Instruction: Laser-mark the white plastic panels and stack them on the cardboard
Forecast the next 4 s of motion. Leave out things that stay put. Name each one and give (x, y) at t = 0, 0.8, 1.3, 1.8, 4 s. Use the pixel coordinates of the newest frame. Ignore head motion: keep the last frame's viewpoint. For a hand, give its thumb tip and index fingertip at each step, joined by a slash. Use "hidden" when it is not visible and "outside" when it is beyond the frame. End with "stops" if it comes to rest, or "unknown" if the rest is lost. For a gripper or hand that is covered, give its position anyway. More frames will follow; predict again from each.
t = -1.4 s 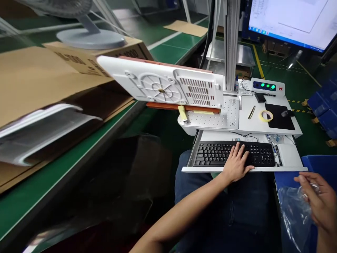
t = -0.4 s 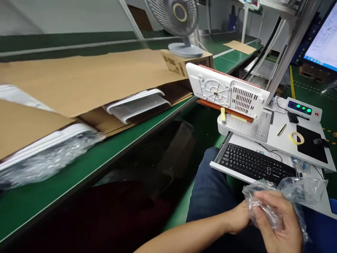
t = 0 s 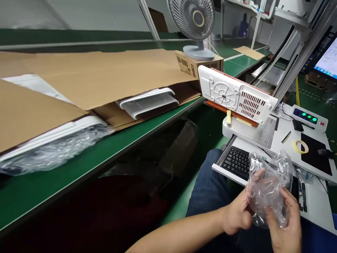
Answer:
clear plastic bag: (269, 188) (265, 191) (261, 207) (257, 204) (264, 117)
left hand: (253, 230)/(269, 171) (271, 201)/(271, 196) (258, 225)/(259, 162) (252, 190)/(251, 187) (213, 85)/(206, 81)
right hand: (267, 205)/(278, 190) (253, 203)/(262, 187) (265, 208)/(266, 199) (257, 219)/(264, 180) (263, 114)/(270, 115)

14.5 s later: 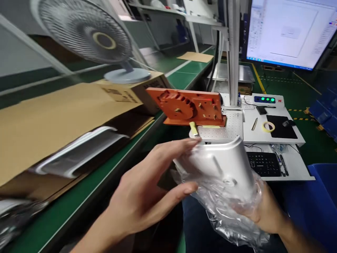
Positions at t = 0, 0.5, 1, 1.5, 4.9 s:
white plastic panel: (224, 179) (174, 199) (97, 172) (155, 142) (179, 105)
clear plastic bag: (226, 207) (198, 205) (230, 189) (276, 167) hidden
left hand: (194, 179)/(195, 143) (82, 188)/(85, 175) outside (36, 174)/(72, 166) (199, 155)/(200, 151)
right hand: (229, 208)/(235, 175) (248, 237)/(243, 200) unknown

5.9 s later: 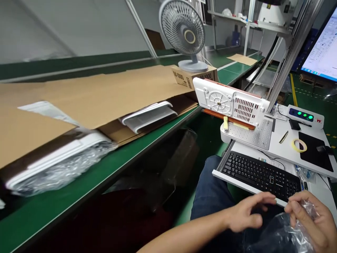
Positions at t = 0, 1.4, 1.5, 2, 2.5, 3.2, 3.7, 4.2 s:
clear plastic bag: (287, 232) (261, 195) (261, 195) (276, 196) (259, 195) (258, 193) (268, 192) (263, 201)
left hand: (266, 232)/(277, 198) (263, 204)/(264, 199) (266, 202)/(267, 199) (254, 201)/(251, 180) (257, 195)/(254, 184) (253, 197)/(253, 175) (257, 210)/(262, 186) (254, 191)/(255, 193)
right hand: (288, 195)/(285, 202) (255, 211)/(258, 190) (259, 205)/(261, 192) (282, 185)/(282, 183) (263, 195)/(265, 186) (262, 195)/(261, 184) (271, 182)/(268, 177) (271, 193)/(271, 188)

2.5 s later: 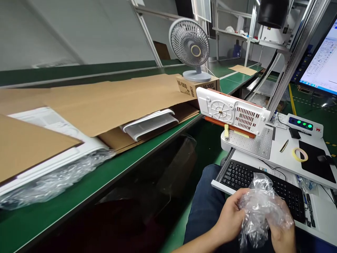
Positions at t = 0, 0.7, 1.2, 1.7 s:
clear plastic bag: (262, 209) (261, 207) (271, 206) (266, 217)
left hand: (259, 209)/(256, 197) (256, 212)/(255, 187) (260, 226)/(264, 199) (256, 205)/(257, 207)
right hand: (266, 210)/(268, 199) (265, 210)/(263, 197) (274, 195)/(270, 189) (274, 208)/(273, 201)

